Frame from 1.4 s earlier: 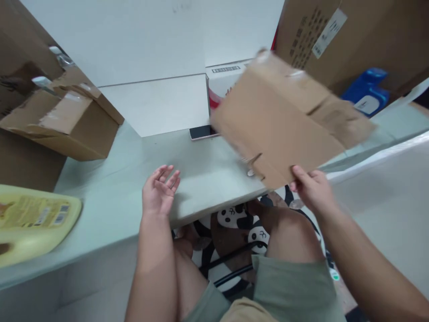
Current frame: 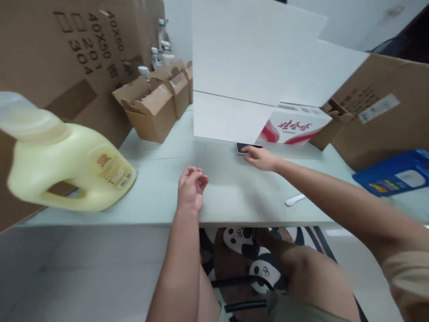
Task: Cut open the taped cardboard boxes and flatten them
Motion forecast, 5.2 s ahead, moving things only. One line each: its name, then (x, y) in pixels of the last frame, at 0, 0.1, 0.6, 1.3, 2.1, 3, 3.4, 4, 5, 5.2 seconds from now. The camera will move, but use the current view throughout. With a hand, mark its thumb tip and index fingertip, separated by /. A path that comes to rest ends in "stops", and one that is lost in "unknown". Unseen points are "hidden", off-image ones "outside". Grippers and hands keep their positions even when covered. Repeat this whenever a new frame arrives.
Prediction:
small brown cardboard box: (147, 110) (147, 110) (153, 114) (241, 202) (261, 196) (250, 166) (257, 175) (249, 184) stops
white utility knife: (296, 199) (296, 199) (296, 199) (296, 199) (296, 199) (296, 199) (296, 199) (296, 199) (301, 187) (309, 185)
left hand: (203, 172)/(194, 172) (195, 169)/(186, 170) (170, 168)/(163, 173) (189, 162)/(205, 158) (247, 180)/(255, 175) (233, 169)/(233, 168) (262, 188)/(255, 203) (259, 186)/(248, 170) (260, 183)/(249, 174) (260, 181)/(251, 174)
right hand: (247, 160)/(241, 152) (218, 155)/(209, 144) (150, 123)/(150, 124) (292, 214)/(292, 212) (303, 204)/(304, 187) (290, 199)/(275, 185) (306, 204)/(298, 187) (294, 211)/(288, 202) (299, 197)/(299, 194) (302, 195)/(304, 188)

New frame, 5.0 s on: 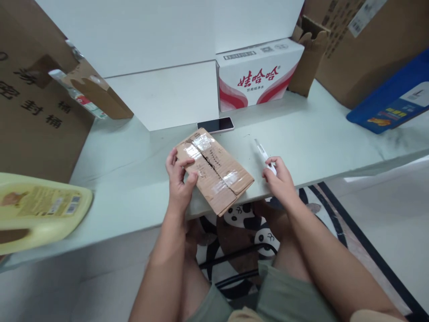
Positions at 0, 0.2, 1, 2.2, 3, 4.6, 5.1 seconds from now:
small brown cardboard box: (214, 171) (215, 170) (221, 176) (219, 176) (219, 176) (223, 176) (204, 175)
white utility knife: (265, 157) (270, 154) (251, 155) (240, 163) (242, 166) hidden (303, 147)
left hand: (197, 173)/(193, 164) (199, 171)/(195, 163) (209, 175)/(203, 160) (215, 177)/(222, 168) (213, 177)/(224, 167) (214, 176)/(220, 171) unknown
right hand: (264, 170)/(264, 166) (263, 169)/(265, 158) (244, 158)/(238, 156) (237, 164)/(229, 159) (238, 165)/(228, 165) unknown

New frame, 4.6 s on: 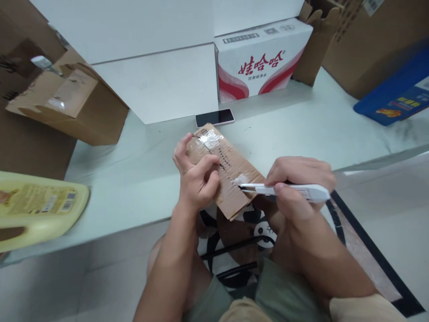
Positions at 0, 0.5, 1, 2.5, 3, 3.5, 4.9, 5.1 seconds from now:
small brown cardboard box: (223, 172) (203, 170) (187, 169) (205, 156) (212, 160) (200, 177) (411, 60) (424, 16)
white utility knife: hidden (315, 140) (256, 145) (251, 146) stops

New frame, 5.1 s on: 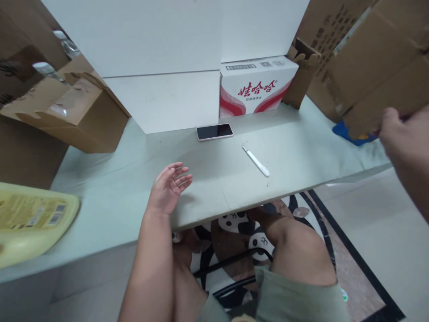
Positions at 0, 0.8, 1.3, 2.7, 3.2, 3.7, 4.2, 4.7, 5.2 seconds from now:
small brown cardboard box: (379, 72) (301, 81) stops
small brown cardboard box: (72, 113) (72, 113) (81, 122) (210, 175) (192, 165) (219, 153) (208, 174) (214, 170) (216, 171)
white utility knife: (256, 162) (256, 162) (256, 162) (256, 162) (256, 162) (256, 162) (256, 162) (257, 164) (297, 171)
left hand: (176, 167)/(179, 166) (143, 179)/(136, 181) (110, 182)/(108, 190) (173, 161)/(169, 153) (147, 166)/(149, 158) (200, 178)/(208, 192) (187, 177)/(185, 157) (211, 178)/(215, 171) (220, 185)/(219, 168)
right hand: (368, 111)/(343, 122) (182, 145)/(177, 139) (33, 131)/(58, 132) (248, 177)/(239, 171) (242, 171)/(235, 168) (244, 187)/(238, 166) (236, 186)/(233, 182) (257, 172)/(258, 159) (277, 178)/(277, 168)

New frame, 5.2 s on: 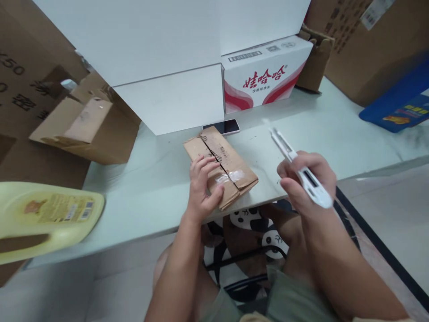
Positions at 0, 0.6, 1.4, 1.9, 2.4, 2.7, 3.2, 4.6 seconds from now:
small brown cardboard box: (221, 168) (220, 167) (210, 162) (197, 159) (212, 160) (222, 166) (211, 186) (357, 37)
white utility knife: (302, 169) (258, 198) (276, 161) (268, 160) stops
left hand: (222, 184)/(221, 167) (220, 185)/(218, 167) (225, 190)/(206, 165) (171, 175)/(161, 170) (180, 173)/(187, 171) (193, 189)/(193, 193) (168, 172)/(175, 173) (142, 169)/(157, 160)
right hand: (281, 177)/(281, 165) (254, 194)/(246, 199) (262, 175)/(260, 158) (238, 193)/(232, 181) (238, 184)/(241, 165) (267, 158)/(261, 166) (266, 161)/(260, 166) (370, 77)/(394, 62)

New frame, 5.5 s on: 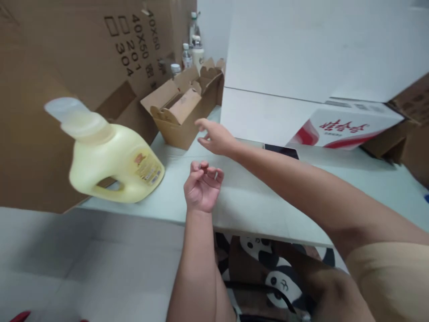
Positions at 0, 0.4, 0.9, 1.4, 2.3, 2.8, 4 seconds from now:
small brown cardboard box: (178, 112) (176, 111) (226, 165) (267, 192) (245, 180) (295, 182) (279, 181)
left hand: (203, 170)/(198, 174) (189, 170)/(183, 173) (170, 168)/(170, 163) (261, 167)/(250, 163) (227, 160)/(226, 155) (286, 193)/(273, 209) (302, 188)/(299, 185)
right hand: (207, 142)/(201, 130) (169, 124)/(165, 117) (270, 173)/(266, 178) (317, 204)/(333, 182) (315, 204)/(290, 198) (346, 210)/(332, 193) (358, 212)/(344, 196)

